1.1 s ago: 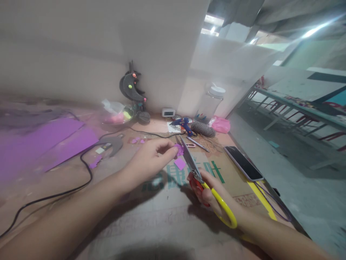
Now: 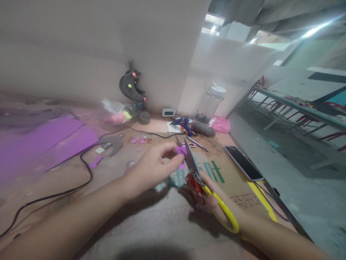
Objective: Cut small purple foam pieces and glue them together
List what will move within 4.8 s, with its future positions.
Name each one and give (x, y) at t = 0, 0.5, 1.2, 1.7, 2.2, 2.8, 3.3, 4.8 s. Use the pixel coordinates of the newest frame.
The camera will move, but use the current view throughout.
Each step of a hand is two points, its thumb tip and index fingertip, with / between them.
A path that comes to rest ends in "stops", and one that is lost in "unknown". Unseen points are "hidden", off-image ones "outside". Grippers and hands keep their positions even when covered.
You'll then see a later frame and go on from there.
left hand: (182, 156)/(183, 160) (183, 155)/(182, 160) (182, 151)/(178, 159) (180, 148)/(176, 157) (184, 153)/(180, 162) (187, 155)/(182, 165) (184, 152)/(181, 161) (181, 153)/(178, 162)
right hand: (211, 200)/(188, 185) (211, 198)/(188, 184) (208, 197)/(191, 186) (207, 198)/(191, 187) (209, 196)/(190, 183) (209, 195)/(191, 184) (207, 194)/(190, 184) (212, 201)/(187, 184)

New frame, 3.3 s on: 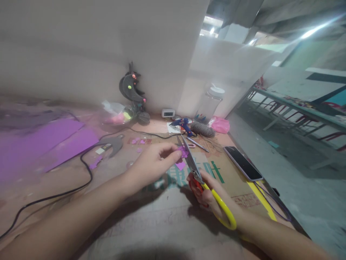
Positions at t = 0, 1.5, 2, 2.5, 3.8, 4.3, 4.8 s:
right hand: (206, 194)/(190, 184) (211, 200)/(187, 184) (210, 199)/(187, 183) (207, 198)/(188, 185) (210, 199)/(188, 182) (209, 197)/(188, 182) (207, 198)/(188, 184)

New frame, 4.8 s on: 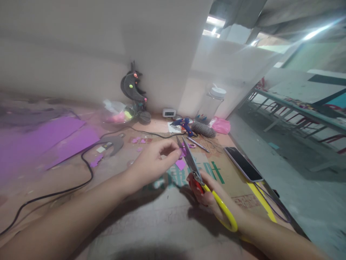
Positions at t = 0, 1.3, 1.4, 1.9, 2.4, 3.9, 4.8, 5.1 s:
yellow and red scissors: (199, 179) (199, 180) (199, 180) (199, 180) (200, 180) (200, 180) (197, 178) (204, 153)
small purple foam piece: (182, 150) (180, 147) (180, 147) (185, 153) (186, 153) (182, 151) (175, 146) (155, 145)
left hand: (181, 151)/(177, 159) (180, 147)/(176, 156) (180, 147)/(177, 156) (185, 155)/(180, 165) (188, 155)/(183, 165) (180, 152)/(179, 160) (174, 148)/(172, 156) (156, 146)/(148, 152)
right hand: (208, 198)/(188, 184) (206, 196)/(189, 186) (206, 197)/(189, 185) (206, 197)/(189, 183) (208, 196)/(190, 184) (206, 195)/(190, 184) (203, 189)/(190, 183) (197, 160)/(199, 152)

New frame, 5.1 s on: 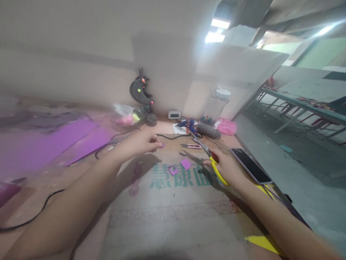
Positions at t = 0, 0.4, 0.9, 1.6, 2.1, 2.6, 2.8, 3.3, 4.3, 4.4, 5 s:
yellow and red scissors: (209, 154) (203, 157) (203, 158) (203, 158) (211, 160) (221, 163) (225, 168) (229, 178) (208, 203) stops
small purple foam piece: (162, 145) (147, 144) hidden hidden hidden hidden hidden hidden hidden hidden hidden
purple foam square: (185, 163) (185, 163) (185, 163) (185, 163) (186, 163) (183, 164) (197, 168) (194, 169) (184, 162) stops
left hand: (162, 146)/(156, 152) (147, 149)/(143, 150) (157, 150)/(156, 148) (191, 174)/(191, 168) (189, 167)/(189, 161) (186, 167)/(185, 164) (194, 169)/(198, 162) (197, 174)/(188, 182) (188, 167)/(187, 172) stops
right hand: (203, 161)/(204, 153) (200, 161)/(200, 149) (199, 162)/(201, 150) (200, 161)/(203, 150) (204, 166)/(204, 159) (212, 167)/(213, 161) (215, 173)/(214, 162) (222, 183)/(215, 170) (214, 224)/(193, 193) (212, 221)/(194, 192) (213, 219)/(194, 195)

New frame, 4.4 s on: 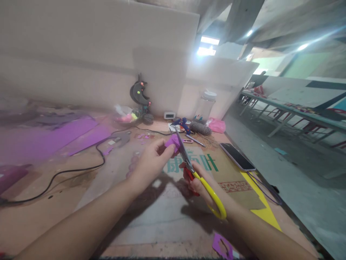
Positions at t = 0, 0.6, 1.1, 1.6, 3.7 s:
yellow and red scissors: (192, 171) (192, 171) (192, 170) (192, 170) (186, 155)
purple foam square: (173, 142) (173, 143) (173, 143) (173, 143) (169, 136)
left hand: (176, 145)/(176, 150) (177, 145)/(176, 151) (176, 146)/(177, 150) (177, 146)/(177, 151) (173, 137)/(173, 143)
right hand: (193, 181)/(182, 169) (193, 179)/(182, 171) (192, 177)/(182, 170) (193, 178)/(183, 171) (192, 162)/(178, 160)

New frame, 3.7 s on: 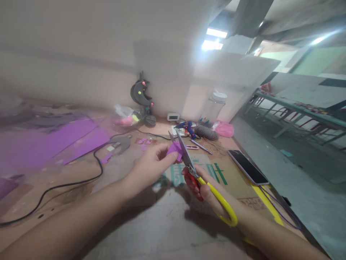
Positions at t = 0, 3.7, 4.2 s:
purple foam square: (175, 150) (184, 157) (182, 156)

